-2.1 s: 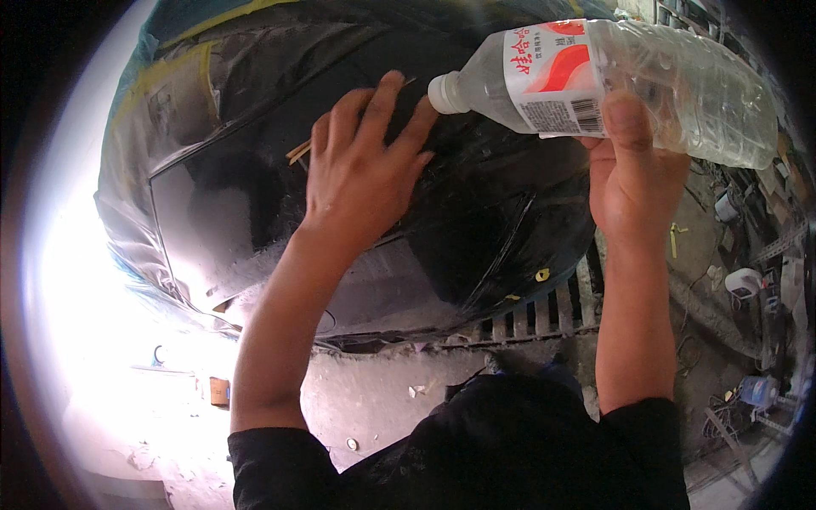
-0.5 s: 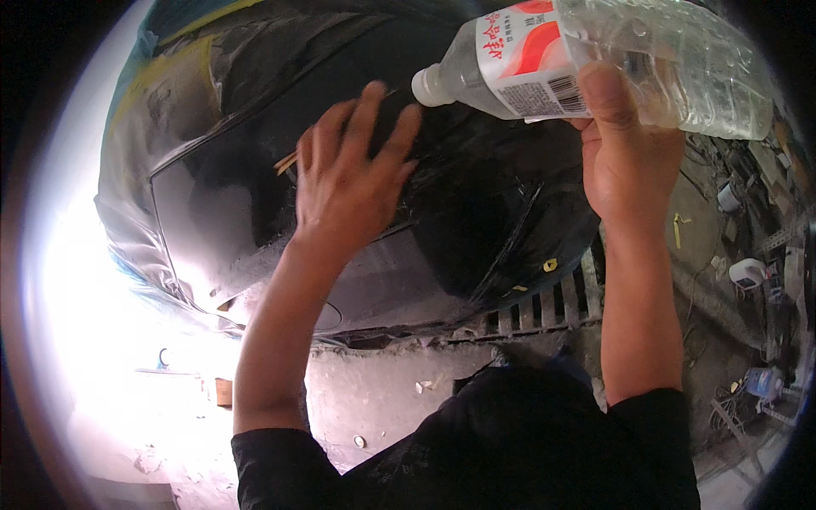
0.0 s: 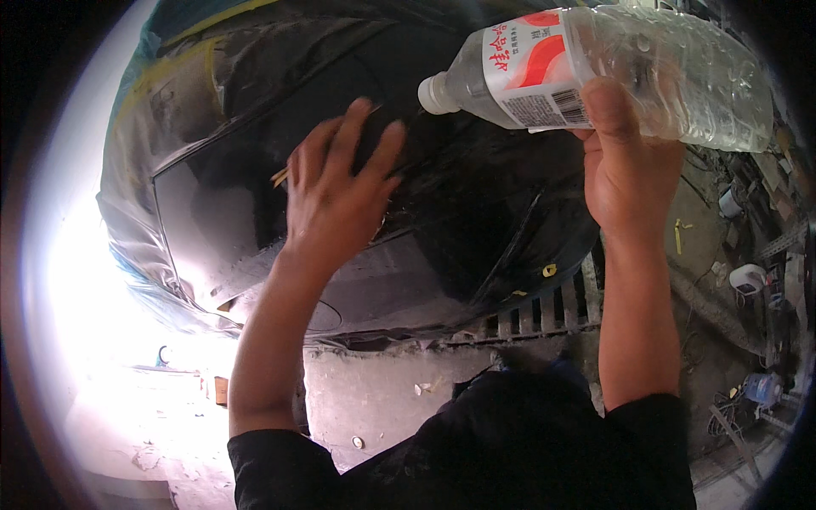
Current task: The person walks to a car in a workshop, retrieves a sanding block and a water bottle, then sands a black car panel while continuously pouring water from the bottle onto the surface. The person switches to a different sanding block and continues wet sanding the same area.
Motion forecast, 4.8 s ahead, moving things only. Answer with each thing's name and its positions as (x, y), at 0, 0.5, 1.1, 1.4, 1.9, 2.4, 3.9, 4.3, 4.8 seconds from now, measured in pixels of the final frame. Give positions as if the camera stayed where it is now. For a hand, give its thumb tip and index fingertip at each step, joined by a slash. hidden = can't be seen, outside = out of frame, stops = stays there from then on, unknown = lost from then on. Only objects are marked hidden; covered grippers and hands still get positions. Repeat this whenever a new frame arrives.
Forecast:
clear water bottle with red and white label: (602, 73) (608, 71) (620, 74) (618, 73) (622, 73) (626, 76) (624, 73) (622, 75) (615, 73)
dark sanding block wrapped in sandpaper: (342, 163) (328, 172) (366, 133) (368, 129) (349, 155) (354, 145) (342, 156) (333, 170) (357, 142)
left hand: (383, 181)/(398, 134) (370, 189)/(386, 143) (407, 158)/(429, 106) (407, 155)/(430, 102) (392, 175)/(411, 124) (404, 159)/(422, 111) (389, 175)/(405, 127) (374, 188)/(390, 141) (398, 164)/(419, 111)
right hand: (599, 88)/(625, 37) (610, 94)/(630, 50) (623, 90)/(641, 46) (622, 93)/(646, 50) (625, 94)/(640, 46) (635, 97)/(648, 52) (625, 96)/(646, 56) (617, 98)/(647, 56) (614, 97)/(640, 49)

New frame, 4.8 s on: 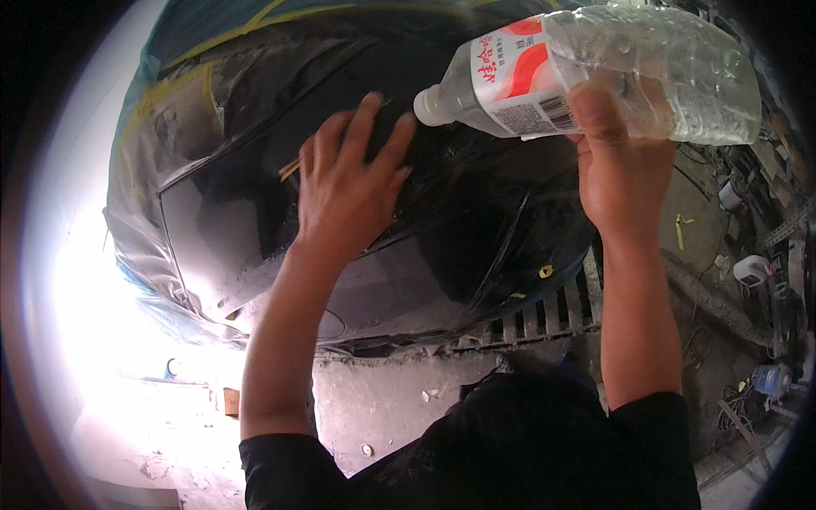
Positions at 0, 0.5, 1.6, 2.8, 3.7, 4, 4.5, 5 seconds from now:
clear water bottle with red and white label: (589, 73) (577, 70) (581, 72) (606, 77) (614, 81) (599, 82) (589, 109) (569, 121)
dark sanding block wrapped in sandpaper: (353, 153) (364, 143) (323, 189) (343, 172) (304, 221) (368, 285) (528, 246) (567, 216)
left hand: (393, 173)/(409, 122) (404, 161)/(420, 115) (362, 205)/(373, 160) (390, 184)/(400, 141) (335, 234)/(335, 193) (407, 310)/(371, 246) (520, 277)/(528, 223) (580, 263)/(563, 195)
right hand: (583, 96)/(616, 47) (554, 86)/(578, 44) (559, 94)/(581, 54) (603, 97)/(628, 55) (610, 99)/(631, 43) (580, 106)/(589, 59) (580, 117)/(580, 85) (607, 112)/(565, 119)

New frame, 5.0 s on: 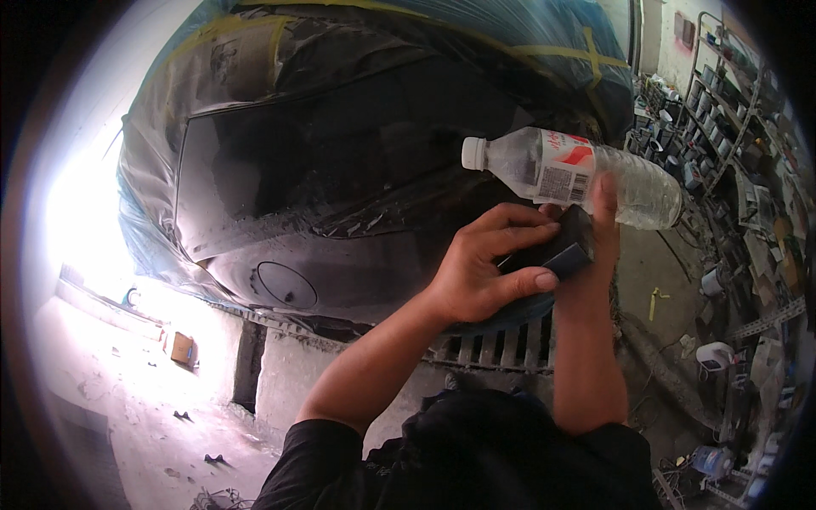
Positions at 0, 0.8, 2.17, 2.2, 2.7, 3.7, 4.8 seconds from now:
clear water bottle with red and white label: (576, 173) (631, 131) (611, 130) (612, 130) (599, 134) (593, 206) (632, 199)
dark sanding block wrapped in sandpaper: (551, 250) (590, 215) (551, 221) (551, 221) (538, 228) (531, 292) (374, 161)
left hand: (552, 290)/(552, 232) (492, 246)/(495, 187) (446, 232)/(463, 151) (436, 235)/(452, 155) (388, 253)/(393, 184) (508, 349)/(521, 281) (390, 192)/(422, 152)
right hand: (610, 175)/(574, 171) (644, 130)/(622, 127) (604, 134)/(630, 114) (606, 135)/(632, 116) (593, 141)/(615, 119) (643, 231)/(583, 204) (654, 228)/(647, 184)

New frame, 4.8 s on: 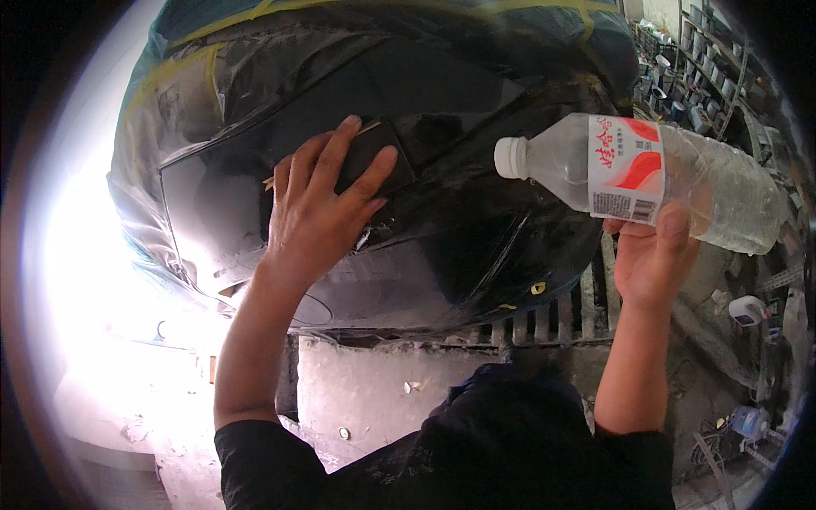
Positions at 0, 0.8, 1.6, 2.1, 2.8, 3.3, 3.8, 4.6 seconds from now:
clear water bottle with red and white label: (653, 172) (633, 136) (633, 135) (627, 114) (631, 112) (624, 106) (625, 107) (623, 95)
dark sanding block wrapped in sandpaper: (344, 176) (332, 169) (345, 152) (372, 133) (371, 135) (355, 151) (332, 168) (340, 159)
left hand: (372, 205)/(393, 155) (367, 190)/(393, 151) (378, 178)/(411, 140) (404, 162)/(437, 121) (401, 165)/(434, 123) (398, 173)/(429, 129) (375, 186)/(398, 143) (387, 179)/(410, 135)
right hand: (685, 212)/(666, 148) (659, 177)/(649, 117) (661, 167)/(642, 122) (652, 139)/(632, 101) (661, 138)/(636, 100) (658, 135)/(632, 96) (657, 131)/(625, 100) (645, 121)/(624, 81)

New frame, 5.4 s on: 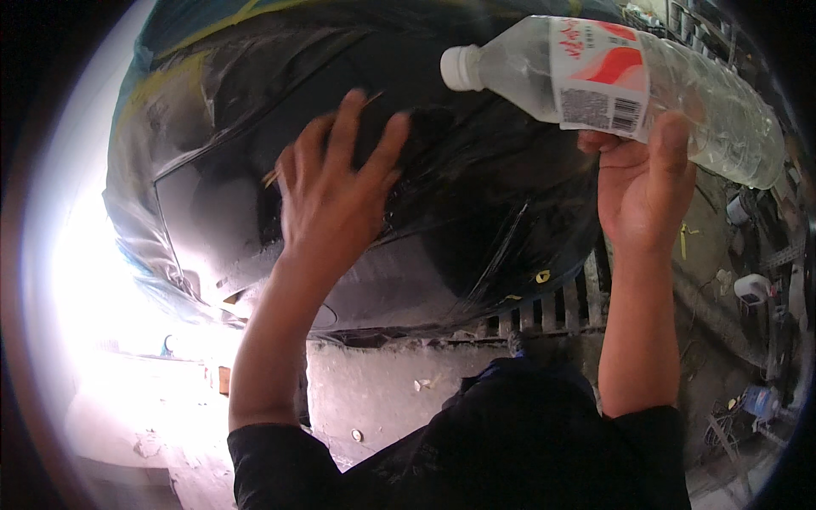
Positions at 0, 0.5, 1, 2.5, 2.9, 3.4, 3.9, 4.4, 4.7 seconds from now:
clear water bottle with red and white label: (630, 84) (641, 111) (630, 153) (601, 87) (606, 90) (626, 101) (632, 90) (625, 82) (629, 87)
dark sanding block wrapped in sandpaper: (339, 153) (367, 125) (356, 137) (324, 159) (336, 149) (346, 140) (333, 156) (363, 124) (343, 143)
left hand: (386, 172)/(407, 123) (406, 149)/(433, 98) (395, 159)/(424, 113) (367, 182)/(389, 134) (377, 173)/(403, 123) (385, 166)/(411, 118) (372, 178)/(397, 129) (394, 158)/(424, 106) (387, 166)/(414, 116)
right hand: (681, 131)/(625, 75) (691, 149)/(643, 91) (671, 199)/(642, 132) (590, 99)/(609, 63) (603, 107)/(609, 76) (633, 115)/(631, 84) (601, 86)/(612, 74) (625, 74)/(618, 62) (618, 80)/(611, 66)

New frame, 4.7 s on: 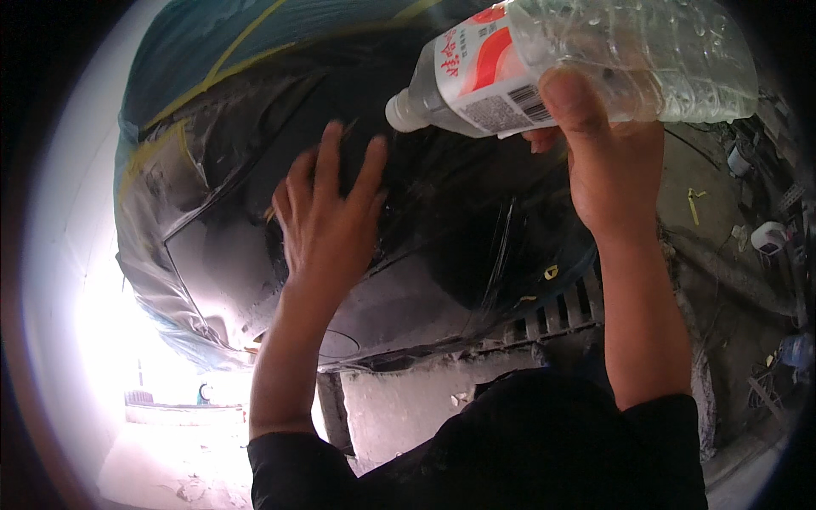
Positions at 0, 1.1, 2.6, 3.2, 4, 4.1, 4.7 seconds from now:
dark sanding block wrapped in sandpaper: (326, 181) (315, 202) (336, 172) (320, 195) (316, 210) (322, 186) (333, 175)
left hand: (373, 194)/(386, 143) (358, 211)/(368, 163) (379, 188)/(389, 137) (368, 204)/(375, 156) (357, 219)/(363, 172) (371, 200)/(380, 150) (370, 197)/(384, 145)
right hand: (550, 60)/(554, 47) (559, 80)/(571, 38) (562, 65)/(566, 41) (561, 85)/(575, 34) (543, 68)/(553, 42) (539, 54)/(558, 38) (587, 77)/(570, 54)

